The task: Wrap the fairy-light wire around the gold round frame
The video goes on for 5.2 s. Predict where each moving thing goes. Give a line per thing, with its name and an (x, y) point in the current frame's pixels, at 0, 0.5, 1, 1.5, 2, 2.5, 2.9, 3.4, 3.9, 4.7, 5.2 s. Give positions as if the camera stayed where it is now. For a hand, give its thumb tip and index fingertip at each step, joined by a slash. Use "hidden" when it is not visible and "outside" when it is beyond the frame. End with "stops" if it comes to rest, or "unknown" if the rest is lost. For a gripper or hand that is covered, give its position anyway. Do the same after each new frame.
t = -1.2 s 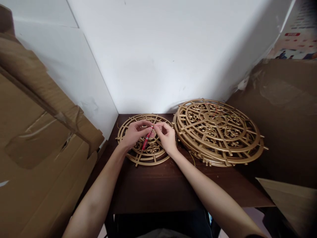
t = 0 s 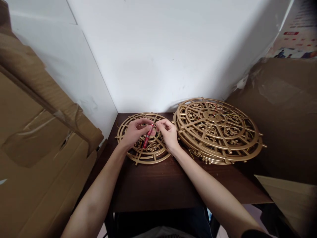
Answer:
red cylindrical battery pack: (148, 137) (143, 135) (141, 134) (140, 134) (139, 134) (139, 134) (136, 133) (137, 134) (140, 134) (145, 132) (146, 134)
left hand: (153, 128)/(153, 124) (152, 125)/(153, 123) (154, 126)/(152, 125) (154, 126)/(152, 125) (152, 124)/(150, 124) (151, 122)/(148, 123) (150, 123)/(147, 124) (150, 123)/(147, 125) (152, 124)/(149, 126) (153, 127)/(152, 124) (154, 129)/(153, 123)

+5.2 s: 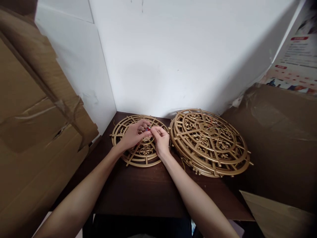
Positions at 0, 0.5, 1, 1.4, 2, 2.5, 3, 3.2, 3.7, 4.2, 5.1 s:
red cylindrical battery pack: (142, 136) (143, 137) (143, 137) (143, 137) (143, 137) (142, 138) (142, 138) (142, 138) (143, 137) (142, 138) (134, 128)
left hand: (151, 133)/(150, 127) (150, 133)/(150, 128) (150, 133)/(151, 128) (150, 134)/(149, 128) (151, 133)/(152, 129) (149, 132)/(151, 129) (150, 132)/(152, 129) (149, 132)/(151, 129) (149, 132)/(151, 127) (150, 132)/(151, 129) (134, 116)/(132, 116)
right hand: (152, 129)/(152, 129) (151, 129)/(151, 129) (151, 129)/(151, 129) (151, 129)/(151, 129) (151, 129)/(151, 129) (151, 129)/(151, 129) (151, 129)/(151, 129) (151, 129)/(151, 129) (151, 128)/(151, 130) (151, 128)/(151, 130) (139, 141)/(139, 142)

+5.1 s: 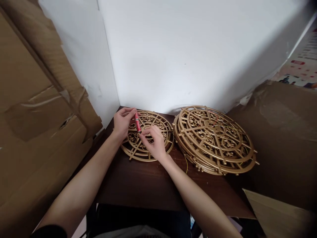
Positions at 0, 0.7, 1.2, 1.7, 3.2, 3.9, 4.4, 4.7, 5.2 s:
red cylindrical battery pack: (138, 122) (140, 122) (141, 122) stops
right hand: (142, 135)/(142, 137) (145, 133)/(145, 136) (148, 132)/(148, 136) (152, 133)/(152, 137) (150, 131)/(150, 138) stops

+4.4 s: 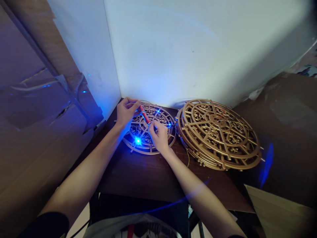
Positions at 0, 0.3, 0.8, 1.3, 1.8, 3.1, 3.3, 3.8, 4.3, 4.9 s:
red cylindrical battery pack: (145, 114) (145, 114) (145, 114) (144, 120) (150, 130) (150, 130) (151, 130) (142, 114) stops
left hand: (141, 101)/(137, 103) (141, 101)/(137, 103) (142, 101)/(137, 103) (147, 106)/(142, 107) (157, 120)/(154, 118) (158, 121)/(157, 118) (157, 119)/(155, 117) (141, 102)/(136, 104) (137, 101)/(134, 103) (138, 102)/(133, 104)
right hand: (150, 125)/(151, 132) (150, 125)/(151, 132) (150, 125)/(150, 131) (158, 121)/(154, 126) (162, 118)/(157, 118) (160, 118)/(157, 120) (162, 117)/(158, 118) (152, 125)/(147, 123) (147, 126)/(146, 117) (147, 124)/(146, 125)

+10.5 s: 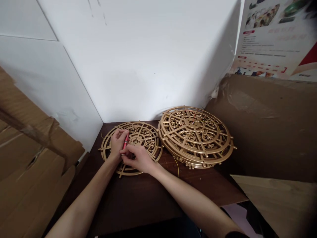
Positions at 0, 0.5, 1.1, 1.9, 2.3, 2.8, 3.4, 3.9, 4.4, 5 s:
red cylindrical battery pack: (125, 143) (125, 142) (125, 142) (125, 143) (122, 144) (121, 143) (120, 144) (122, 143) (123, 144) (117, 142)
left hand: (130, 131)/(126, 134) (130, 131)/(126, 134) (130, 131)/(126, 134) (129, 132)/(126, 134) (123, 132)/(121, 136) (123, 132)/(120, 136) (123, 131)/(121, 135) stops
right hand: (123, 159)/(121, 157) (124, 158)/(121, 157) (124, 158)/(121, 156) (124, 157)/(120, 156) (125, 153)/(125, 153) (125, 152)/(125, 153) (121, 155)/(124, 156) (121, 156)/(126, 159) (123, 155)/(125, 159) (135, 141)/(134, 142)

